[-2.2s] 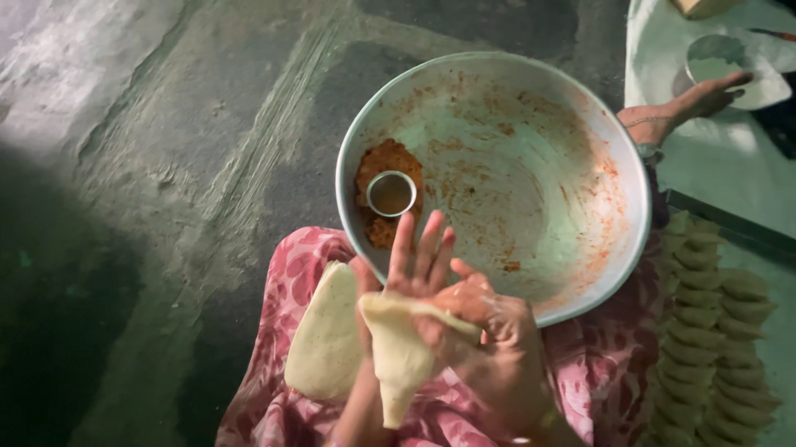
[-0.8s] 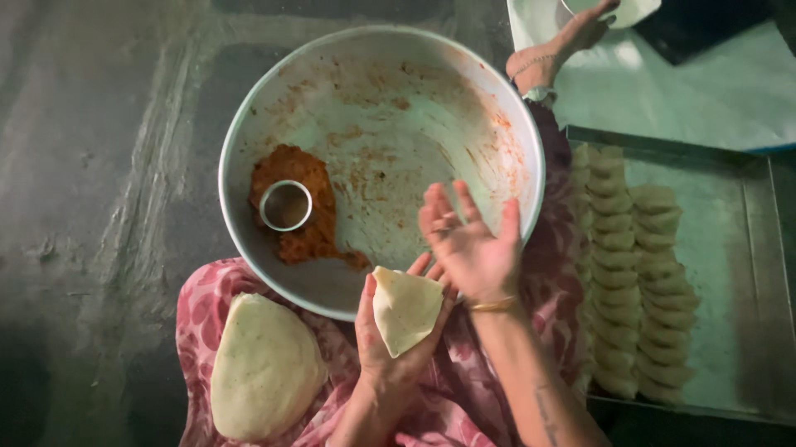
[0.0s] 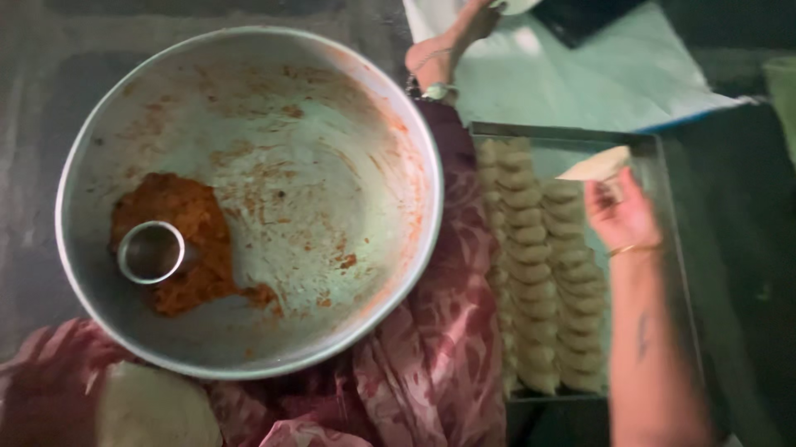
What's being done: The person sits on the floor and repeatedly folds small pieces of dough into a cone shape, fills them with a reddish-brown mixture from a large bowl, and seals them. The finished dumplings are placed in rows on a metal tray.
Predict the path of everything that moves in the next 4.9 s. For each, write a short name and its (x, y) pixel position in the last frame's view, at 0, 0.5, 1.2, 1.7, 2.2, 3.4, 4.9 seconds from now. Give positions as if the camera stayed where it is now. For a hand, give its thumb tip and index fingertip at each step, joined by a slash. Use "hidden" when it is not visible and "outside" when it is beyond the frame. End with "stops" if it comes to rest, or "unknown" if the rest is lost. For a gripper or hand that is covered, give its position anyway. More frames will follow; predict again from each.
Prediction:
dough wrapper: (155, 412) (155, 412) (155, 412) outside outside (151, 391) (178, 435)
left hand: (22, 354)/(64, 309) (58, 403)/(60, 388) (103, 426)/(117, 404) outside outside outside/(47, 357) outside/(57, 427)
right hand: (629, 162)/(616, 160) (540, 182)/(544, 161) (443, 191)/(434, 157) (164, 411)/(152, 388) outside (62, 283)/(55, 289) outside

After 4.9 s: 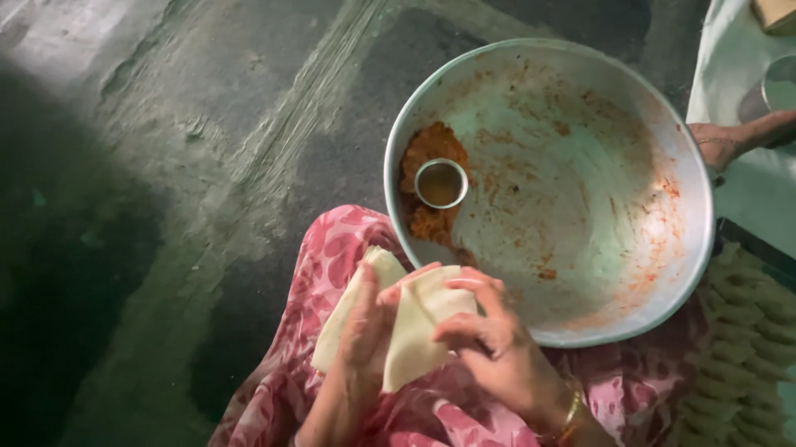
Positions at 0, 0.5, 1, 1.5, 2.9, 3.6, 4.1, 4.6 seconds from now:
dough wrapper: (423, 320) (429, 320) (443, 314) (457, 265) (388, 229) (392, 240) (423, 257) (459, 280)
lump of reddish-brown filling: hidden hidden hidden hidden hidden hidden (481, 234) (456, 299)
left hand: (371, 264)/(441, 267) (404, 267)/(441, 253) (434, 272)/(454, 231) (454, 316)/(475, 284) (420, 247)/(390, 210) (422, 262)/(394, 227) (445, 281)/(414, 228) (489, 312)/(453, 245)
right hand: (455, 348)/(441, 337) (462, 299)/(459, 287) (471, 305)/(449, 289) (485, 322)/(453, 307) (439, 252)/(433, 234) (458, 260)/(458, 241) (497, 232)/(476, 216) (473, 357)/(452, 291)

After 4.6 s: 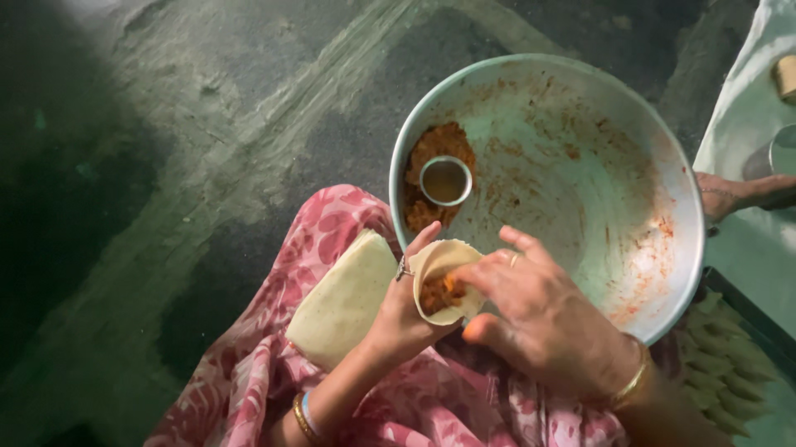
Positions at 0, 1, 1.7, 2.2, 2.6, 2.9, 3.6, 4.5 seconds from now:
dough wrapper: (445, 282) (415, 252) (418, 237) (439, 274) (513, 282) (514, 328) (494, 336) (550, 339)
lump of reddish-brown filling: (439, 293) (410, 258) (411, 247) (431, 281) hidden hidden hidden hidden
left hand: (468, 319)/(446, 246) (423, 264)/(410, 212) (430, 266)/(420, 218) (460, 306)/(448, 238) (509, 336)/(484, 229) (521, 357)/(494, 244) (489, 260)/(545, 235) (523, 292)/(588, 295)
right hand: (444, 350)/(436, 286) (486, 203)/(459, 185) (457, 191)/(431, 184) (528, 308)/(484, 288) (486, 367)/(470, 328) (566, 318)/(564, 277) (526, 329)/(547, 299) (736, 381)/(718, 312)

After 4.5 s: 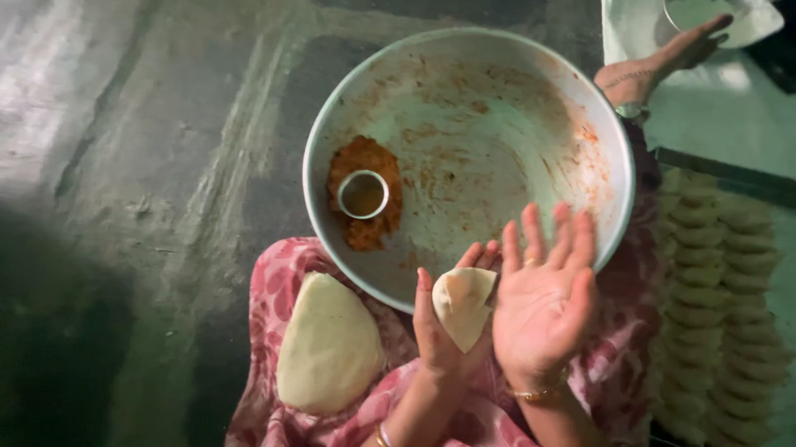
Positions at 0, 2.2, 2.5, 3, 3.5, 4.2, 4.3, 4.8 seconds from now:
dough wrapper: (326, 345) (326, 345) (326, 345) (331, 362) (253, 405) (306, 310) (311, 301) (335, 325)
left hand: (420, 273)/(482, 247) (334, 298)/(347, 275) (313, 303)/(327, 283) (291, 318)/(295, 308) (102, 343)/(189, 285) (199, 273)/(252, 237) (209, 270)/(265, 237) (240, 276)/(287, 241)
right hand: (581, 278)/(574, 214) (647, 189)/(651, 162) (450, 247)/(445, 221) (327, 323)/(319, 288) (203, 413)/(195, 360) (363, 217)/(366, 217) (357, 208)/(355, 212) (301, 304)/(285, 262)

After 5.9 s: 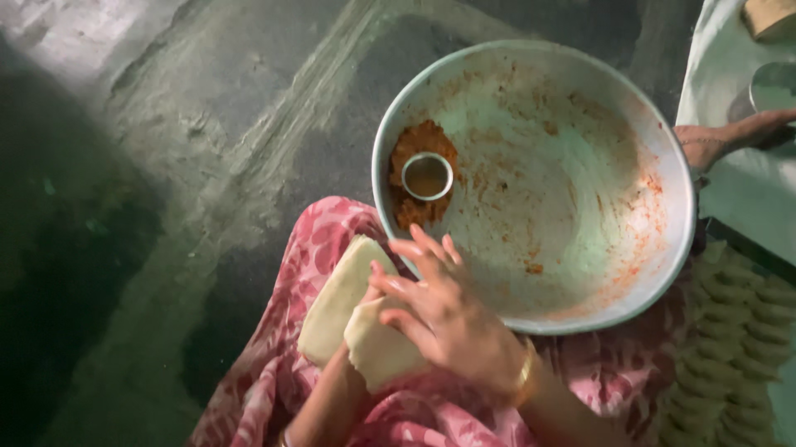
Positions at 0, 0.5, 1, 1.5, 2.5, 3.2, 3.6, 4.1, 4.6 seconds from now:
dough wrapper: (383, 345) (416, 339) (445, 312) (418, 294) (410, 277) (413, 295) (435, 278) (433, 261) (468, 294)
lump of reddish-brown filling: hidden hidden hidden hidden hidden hidden hidden (465, 223) (452, 295)
left hand: (378, 280)/(422, 268) (381, 272)/(439, 273) (436, 267)/(475, 257) (404, 242)/(434, 214) (433, 279)/(418, 243) (444, 263)/(420, 241) (450, 259)/(411, 233) (443, 255)/(404, 225) (486, 310)/(442, 252)
right hand: (384, 324)/(377, 289) (417, 354)/(415, 344) (501, 264)/(482, 256) (437, 328)/(434, 307) (482, 215)/(477, 208) (428, 215)/(431, 182) (436, 245)/(433, 230) (487, 222)/(470, 215) (470, 309)/(463, 302)

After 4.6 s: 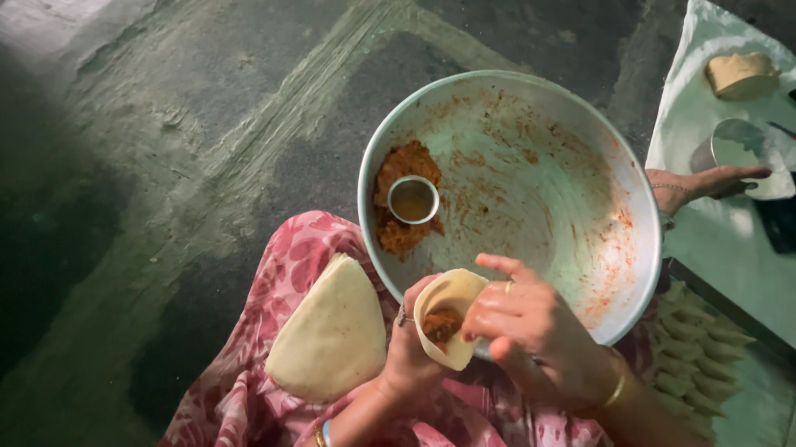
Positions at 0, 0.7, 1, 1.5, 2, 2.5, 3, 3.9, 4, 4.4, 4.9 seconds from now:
dough wrapper: (448, 318) (442, 294) (392, 278) (372, 272) (401, 287) (428, 311) (437, 307) (372, 264) (374, 260) (400, 285) (453, 297)
lump of reddish-brown filling: (442, 325) (430, 318) (390, 284) (370, 280) (397, 299) (419, 323) (402, 306) (370, 275) (371, 273) (405, 319) hidden
left hand: (474, 343)/(435, 280) (457, 356)/(461, 315) (375, 268)/(388, 241) (389, 290)/(377, 258) (421, 317)/(414, 285) (440, 342)/(437, 299) (437, 382)/(458, 324) (394, 288)/(359, 225) (398, 288)/(364, 227) (431, 333)/(433, 274) (457, 357)/(440, 272)
right hand: (476, 355)/(458, 338) (442, 372)/(434, 355) (477, 222)/(477, 214) (433, 249)/(432, 225) (458, 302)/(447, 291) (449, 340)/(426, 314) (440, 380)/(433, 361) (410, 198)/(395, 193) (413, 181)/(406, 175) (430, 327)/(409, 309) (445, 376)/(413, 340)

